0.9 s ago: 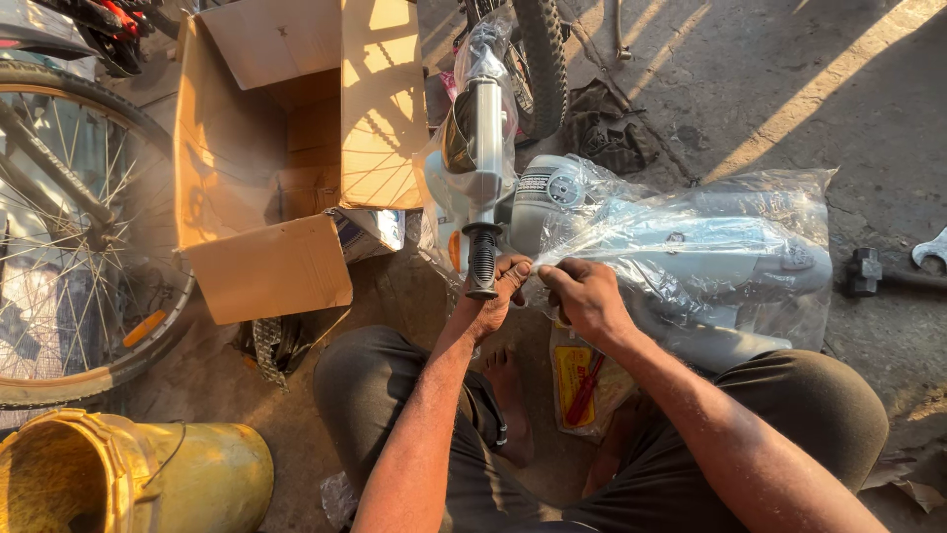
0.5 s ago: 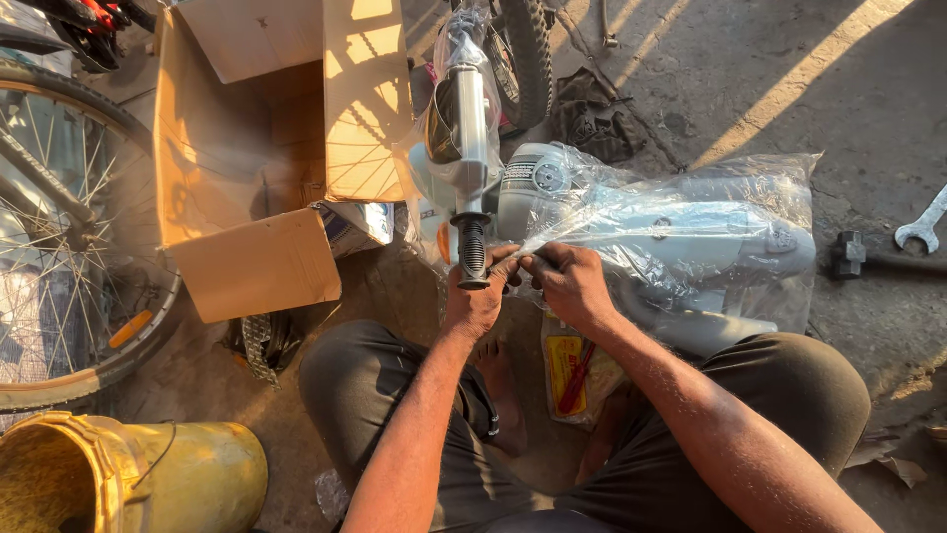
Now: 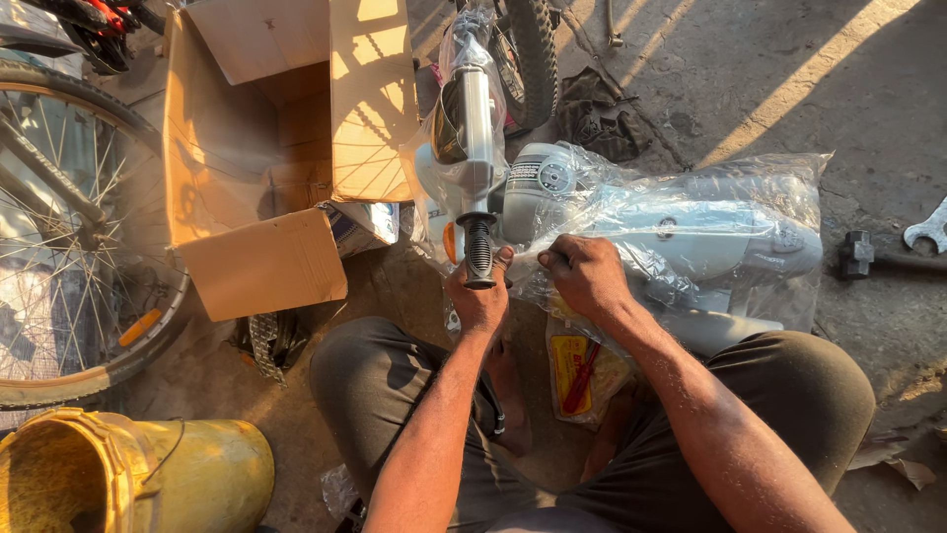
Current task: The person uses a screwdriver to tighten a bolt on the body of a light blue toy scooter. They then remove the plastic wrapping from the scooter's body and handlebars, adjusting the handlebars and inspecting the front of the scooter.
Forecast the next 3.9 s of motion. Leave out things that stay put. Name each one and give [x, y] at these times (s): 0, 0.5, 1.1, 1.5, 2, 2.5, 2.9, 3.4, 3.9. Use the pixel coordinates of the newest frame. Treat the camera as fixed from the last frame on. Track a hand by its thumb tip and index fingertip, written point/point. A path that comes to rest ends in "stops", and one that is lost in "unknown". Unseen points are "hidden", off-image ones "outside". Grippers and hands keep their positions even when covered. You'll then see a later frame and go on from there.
left hand: [508, 251]/[501, 268] [505, 244]/[492, 262] [508, 263]/[516, 287] [507, 256]/[512, 265] [506, 255]/[510, 270] [482, 257]/[494, 261] [504, 266]/[517, 281] [553, 306]/[549, 296] [537, 269]/[528, 283]
right hand: [543, 258]/[551, 262] [559, 255]/[567, 261] [550, 261]/[552, 282] [545, 267]/[549, 282] [541, 260]/[542, 280] [554, 265]/[558, 266] [553, 268]/[543, 278] [537, 274]/[538, 272] [527, 286]/[526, 277]

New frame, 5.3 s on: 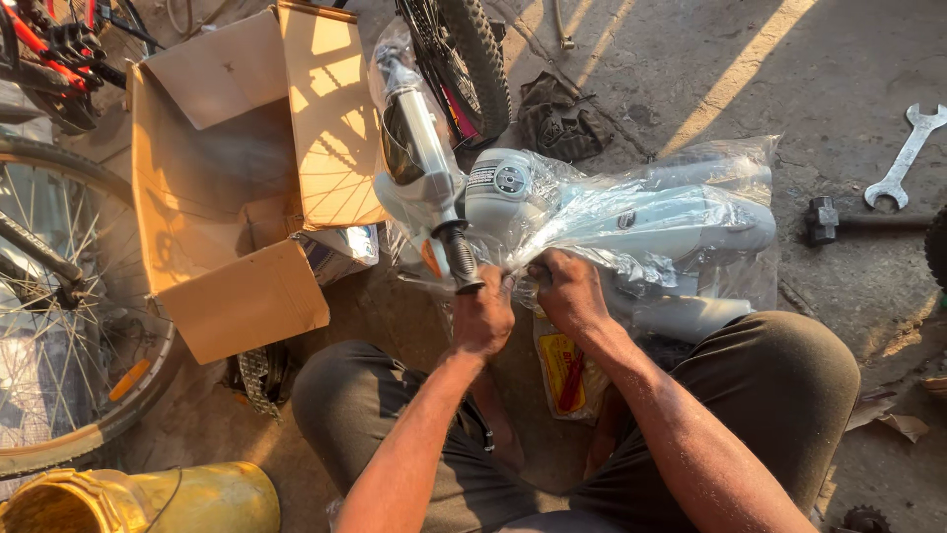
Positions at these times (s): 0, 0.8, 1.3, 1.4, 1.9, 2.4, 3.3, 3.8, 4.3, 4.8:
left hand: [505, 274]/[503, 268] [507, 278]/[516, 266] [506, 275]/[506, 265] [505, 275]/[506, 261] [512, 273]/[512, 261] [508, 267]/[505, 266] [518, 259]/[514, 268] [516, 264]/[514, 272] [521, 274]/[516, 278] [519, 261]/[516, 273]
right hand: [532, 268]/[532, 263] [527, 265]/[519, 257] [513, 252]/[508, 249] [513, 253]/[509, 248] [520, 262]/[515, 250] [539, 260]/[539, 252] [525, 273]/[522, 280] [525, 280]/[518, 287] [530, 273]/[527, 280] [523, 280]/[520, 283]

